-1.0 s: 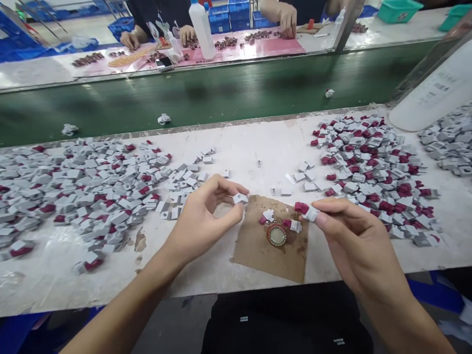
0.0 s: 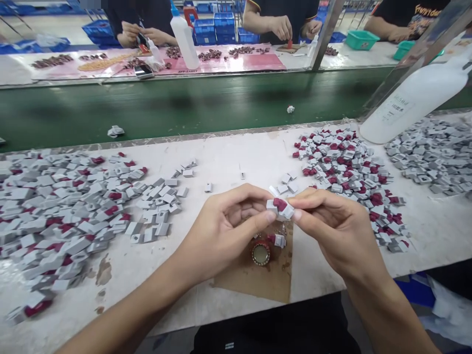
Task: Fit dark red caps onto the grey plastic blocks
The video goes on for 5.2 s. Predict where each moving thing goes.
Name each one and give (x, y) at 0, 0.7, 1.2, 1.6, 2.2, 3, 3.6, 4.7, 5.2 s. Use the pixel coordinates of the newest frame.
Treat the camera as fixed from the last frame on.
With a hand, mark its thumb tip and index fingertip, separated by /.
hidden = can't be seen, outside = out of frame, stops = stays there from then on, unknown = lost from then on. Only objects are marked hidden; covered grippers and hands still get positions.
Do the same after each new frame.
grey block with dark red cap: (284, 207) (279, 210) (258, 190) (214, 121) (124, 118) stops
grey block with dark red cap: (291, 109) (291, 109) (291, 109) (258, 112) (228, 134) (255, 279) (256, 284) (282, 228) (212, 115)
grey block with dark red cap: hidden (337, 97) (337, 97) (337, 97) (337, 97) (337, 97) (337, 97) (337, 97) (280, 111)
small grey plastic block: (271, 206) (272, 207) (254, 187) hidden hidden hidden hidden hidden hidden
small grey plastic block: hidden hidden hidden hidden hidden hidden (212, 204) (270, 216) hidden
left hand: (282, 214)/(285, 208) (275, 213)/(284, 214) (258, 184)/(261, 186) (218, 126)/(213, 125) (234, 138)/(239, 132) (205, 187)/(207, 190) (211, 207)/(215, 205) (279, 221)/(282, 218) (213, 124)/(209, 121)
right hand: (288, 211)/(289, 209) (288, 214)/(289, 213) (268, 187)/(264, 183) (251, 113)/(254, 106) (227, 127)/(244, 135) (286, 265)/(271, 264) (279, 262)/(266, 265) (284, 221)/(280, 216) (271, 112)/(273, 104)

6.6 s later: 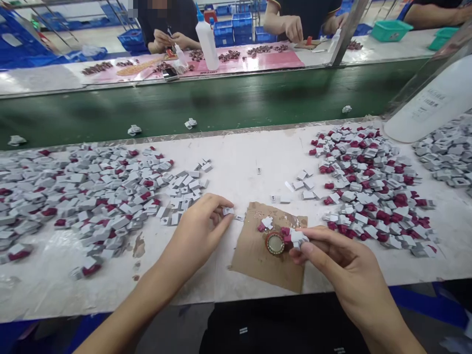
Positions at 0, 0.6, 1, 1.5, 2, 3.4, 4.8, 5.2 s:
grey block with dark red cap: (294, 237) (288, 247) (284, 248) (289, 241) (304, 214) (190, 114) stops
grey block with dark red cap: (347, 109) (347, 109) (347, 109) (347, 109) (347, 109) (295, 134) (286, 246) (302, 229)
small grey plastic block: (228, 210) (230, 212) (231, 211) (263, 215) (289, 210) hidden hidden hidden
small grey plastic block: hidden hidden hidden hidden hidden hidden (232, 228) (263, 221)
left hand: (230, 213)/(233, 211) (229, 216)/(234, 212) (231, 216)/(236, 211) (267, 220)/(267, 213) (297, 218)/(294, 209) (211, 158)/(211, 153) (229, 229)/(235, 227) (265, 226)/(268, 221)
right hand: (300, 240)/(295, 231) (298, 250)/(294, 244) (298, 254)/(291, 247) (299, 241)/(295, 233) (308, 215)/(306, 207) (295, 135)/(296, 138) (296, 252)/(293, 260) (309, 226)/(313, 227)

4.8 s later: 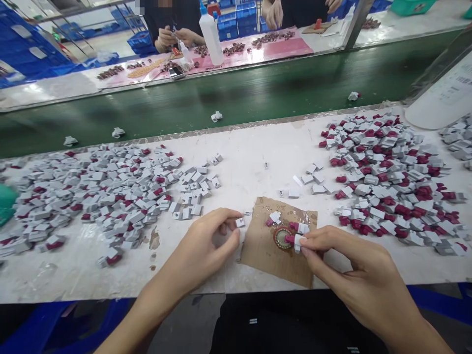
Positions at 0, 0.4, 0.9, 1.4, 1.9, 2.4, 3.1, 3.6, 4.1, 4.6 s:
grey block with dark red cap: (295, 240) (313, 226) (331, 213) (298, 136) (223, 107) (154, 114) stops
grey block with dark red cap: (354, 95) (354, 95) (354, 95) (354, 95) (310, 95) (343, 203) (295, 244) (300, 241) (334, 217) (328, 222)
small grey plastic block: (240, 222) (271, 215) (300, 208) hidden hidden hidden hidden hidden hidden hidden
small grey plastic block: hidden hidden hidden hidden hidden hidden (240, 202) (238, 207) (310, 203) (307, 206)
left hand: (238, 223)/(243, 221) (274, 220)/(276, 215) (305, 213)/(308, 209) (283, 152)/(286, 151) (231, 106)/(221, 115) (213, 188)/(214, 183) (238, 203)/(244, 205) (242, 210)/(244, 206) (317, 212)/(316, 201) (313, 212)/(318, 205)
right hand: (305, 247)/(303, 255) (320, 220)/(324, 221) (325, 213)/(327, 216) (306, 153)/(301, 144) (308, 103)/(302, 100) (351, 214)/(354, 198) (303, 241)/(295, 228) (309, 240)/(303, 231) (333, 205)/(321, 199) (329, 210)/(321, 202)

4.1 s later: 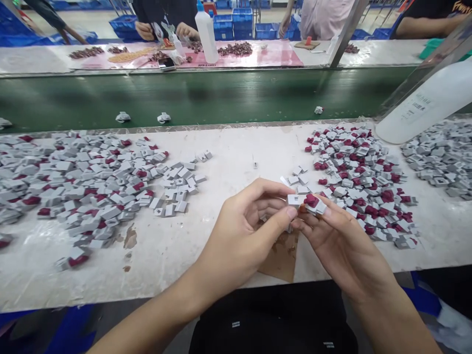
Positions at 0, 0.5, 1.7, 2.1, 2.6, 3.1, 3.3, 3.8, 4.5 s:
grey block with dark red cap: hidden hidden (311, 166) (264, 108) (182, 112) stops
grey block with dark red cap: (319, 110) (319, 110) (319, 110) (280, 109) (281, 128) (259, 149) (269, 172) (284, 195) (288, 225)
left hand: (300, 207)/(300, 198) (297, 208)/(302, 202) (295, 181)/(294, 182) (258, 113)/(257, 110) (256, 134)/(258, 127) (261, 171)/(263, 154) (269, 187)/(270, 179) (287, 207)/(283, 212) (241, 183)/(239, 181)
right hand: (315, 202)/(305, 197) (311, 206)/(304, 200) (317, 196)/(311, 183) (273, 111)/(273, 103) (284, 125)/(278, 120) (249, 150)/(264, 157) (267, 168)/(266, 183) (287, 204)/(282, 200) (296, 235)/(286, 228)

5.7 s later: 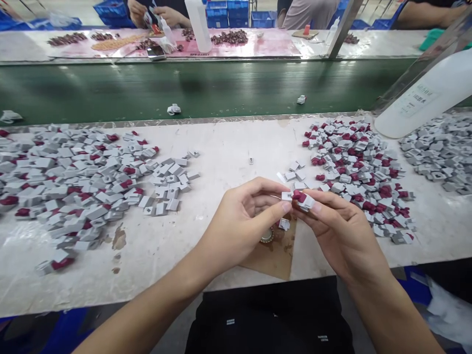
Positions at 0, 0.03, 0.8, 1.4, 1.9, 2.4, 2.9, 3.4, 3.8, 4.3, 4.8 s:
grey block with dark red cap: (302, 200) (302, 199) (258, 105) (242, 100) (204, 89) stops
grey block with dark red cap: (301, 99) (301, 99) (284, 96) (273, 99) (263, 200) (276, 233) (273, 232) (268, 235) (288, 199) (279, 197) (255, 115)
grey block with dark red cap: hidden hidden (334, 82) (334, 82) (334, 82) (334, 82) (334, 82) (334, 82) (334, 82) (334, 82) (290, 100)
small grey plastic block: hidden hidden hidden hidden hidden hidden (218, 200) (217, 203) (266, 199) (270, 197) hidden
left hand: (296, 203)/(292, 194) (296, 203)/(293, 195) (257, 110)/(255, 108) (274, 111)/(274, 105) (258, 197)/(262, 192) (198, 181)/(203, 180) (214, 203)/(219, 203) (215, 205)/(221, 202) (272, 203)/(269, 196) (281, 203)/(280, 197) (253, 120)/(251, 119)
right hand: (309, 199)/(305, 193) (308, 200)/(304, 194) (289, 104)/(279, 92) (265, 99)/(267, 110) (280, 206)/(277, 200) (294, 237)/(289, 232) (289, 238)/(280, 232) (283, 239)/(274, 236) (298, 197)/(294, 190) (283, 200)/(281, 195) (293, 117)/(288, 104)

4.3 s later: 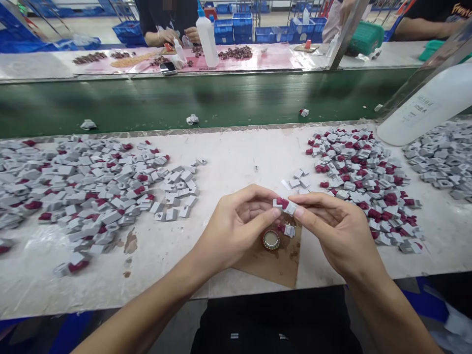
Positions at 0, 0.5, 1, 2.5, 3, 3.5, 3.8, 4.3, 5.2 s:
grey block with dark red cap: (286, 205) (260, 125) hidden (197, 110) stops
grey block with dark red cap: (304, 112) (294, 109) (278, 116) (286, 236) (307, 207) (304, 205) (302, 195) (271, 117) (249, 112)
grey block with dark red cap: (378, 107) (378, 107) (378, 107) (378, 107) (378, 107) (378, 107) (378, 107) (292, 107) (296, 218)
small grey plastic block: hidden hidden hidden (226, 205) (270, 202) (288, 203) (289, 195) hidden hidden
left hand: (287, 209)/(286, 203) (259, 129)/(257, 128) (266, 120)/(273, 107) (225, 208)/(226, 202) (276, 206)/(276, 200) (296, 211)/(293, 203) (301, 204)/(302, 198) (271, 118)/(272, 115) (228, 179)/(230, 164)
right hand: (289, 207)/(287, 202) (296, 126)/(292, 114) (276, 117)/(275, 115) (297, 244)/(292, 247) (313, 207)/(312, 204) (310, 207)/(310, 204) (307, 199)/(306, 200) (287, 115)/(285, 108) (296, 216)/(291, 208)

